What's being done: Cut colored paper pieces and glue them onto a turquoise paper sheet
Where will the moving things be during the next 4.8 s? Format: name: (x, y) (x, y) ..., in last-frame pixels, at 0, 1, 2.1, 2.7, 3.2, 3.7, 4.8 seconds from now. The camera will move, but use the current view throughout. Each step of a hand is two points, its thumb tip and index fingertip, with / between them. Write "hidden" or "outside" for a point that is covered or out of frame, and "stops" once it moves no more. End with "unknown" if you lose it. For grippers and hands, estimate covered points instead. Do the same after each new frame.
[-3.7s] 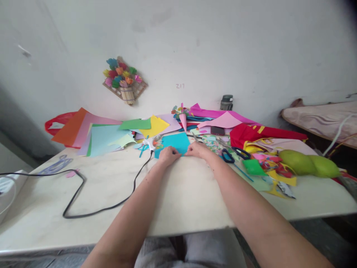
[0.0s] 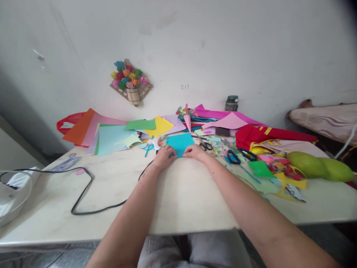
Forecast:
left hand: (176, 157)/(175, 156) (177, 154)/(174, 151) (181, 155)/(175, 150) (167, 160)/(167, 157) (169, 158)/(168, 158) (157, 158)/(163, 153) (166, 159)/(165, 158)
right hand: (182, 156)/(184, 155) (182, 156)/(184, 155) (189, 156)/(185, 153) (190, 155)/(184, 154) (175, 156)/(175, 154) (173, 157)/(172, 156) (179, 157)/(177, 158)

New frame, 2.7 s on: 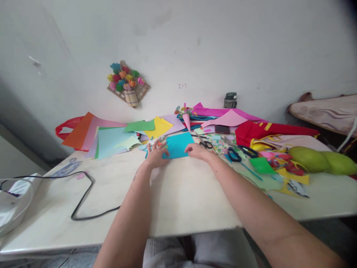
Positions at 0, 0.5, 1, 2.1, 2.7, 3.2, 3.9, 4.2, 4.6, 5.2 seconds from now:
left hand: (167, 160)/(167, 157) (170, 159)/(168, 159) (157, 159)/(163, 154) (166, 159)/(166, 159) (165, 160)/(164, 160) (168, 160)/(166, 159) stops
right hand: (190, 154)/(184, 153) (175, 156)/(175, 154) (173, 158)/(172, 156) (179, 157)/(177, 158) (175, 158)/(176, 158) stops

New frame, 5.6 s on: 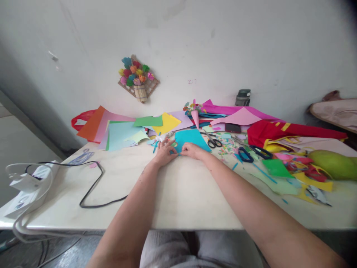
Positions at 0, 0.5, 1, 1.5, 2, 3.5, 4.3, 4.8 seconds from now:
left hand: (177, 155)/(176, 155) (174, 148)/(176, 154) (176, 154)/(173, 156) (175, 152)/(174, 156) (175, 155)/(174, 156) (172, 155)/(167, 149) (175, 152)/(174, 142) (176, 156)/(175, 154)
right hand: (180, 154)/(183, 155) (180, 153)/(183, 155) (180, 154)/(183, 155) (178, 155)/(180, 156) (178, 154)/(180, 156) (179, 156)/(179, 148) (181, 151)/(182, 152) (182, 155)/(183, 156)

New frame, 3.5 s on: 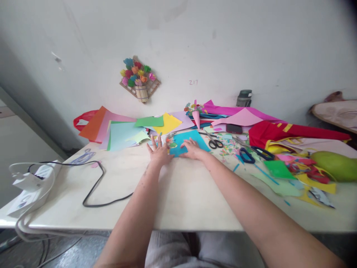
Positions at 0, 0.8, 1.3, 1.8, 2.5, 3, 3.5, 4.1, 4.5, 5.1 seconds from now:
left hand: (173, 156)/(168, 149) (176, 152)/(176, 142) (178, 156)/(176, 154) (177, 156)/(176, 155) (177, 156)/(176, 155) (178, 156)/(177, 156) (178, 156)/(178, 155) (178, 156)/(179, 156) (179, 155)/(179, 156) (179, 153)/(178, 145)
right hand: (180, 156)/(180, 149) (182, 152)/(183, 152) stops

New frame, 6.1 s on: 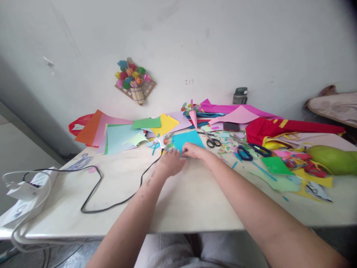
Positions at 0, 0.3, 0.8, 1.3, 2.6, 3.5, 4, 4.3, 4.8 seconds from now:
left hand: (184, 160)/(182, 152) (197, 166)/(181, 154) (196, 163)/(183, 152) (198, 164)/(187, 153) (197, 162)/(185, 151) (197, 163)/(185, 150) (197, 162)/(187, 152) (197, 162)/(187, 151) (198, 162)/(191, 153)
right hand: (182, 155)/(183, 156) (182, 155)/(182, 155) (187, 150)/(185, 150) (192, 147)/(188, 147) (191, 154)/(190, 154) stops

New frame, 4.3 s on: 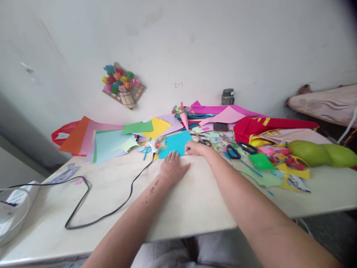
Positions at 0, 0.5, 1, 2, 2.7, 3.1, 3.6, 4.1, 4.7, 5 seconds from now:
left hand: (189, 165)/(179, 154) (189, 164)/(183, 155) (189, 165)/(183, 155) (189, 164)/(180, 155) (187, 164)/(168, 162) (186, 164)/(177, 154) (186, 164)/(176, 155) (182, 163)/(177, 155) (174, 161)/(165, 157) (181, 155)/(184, 152)

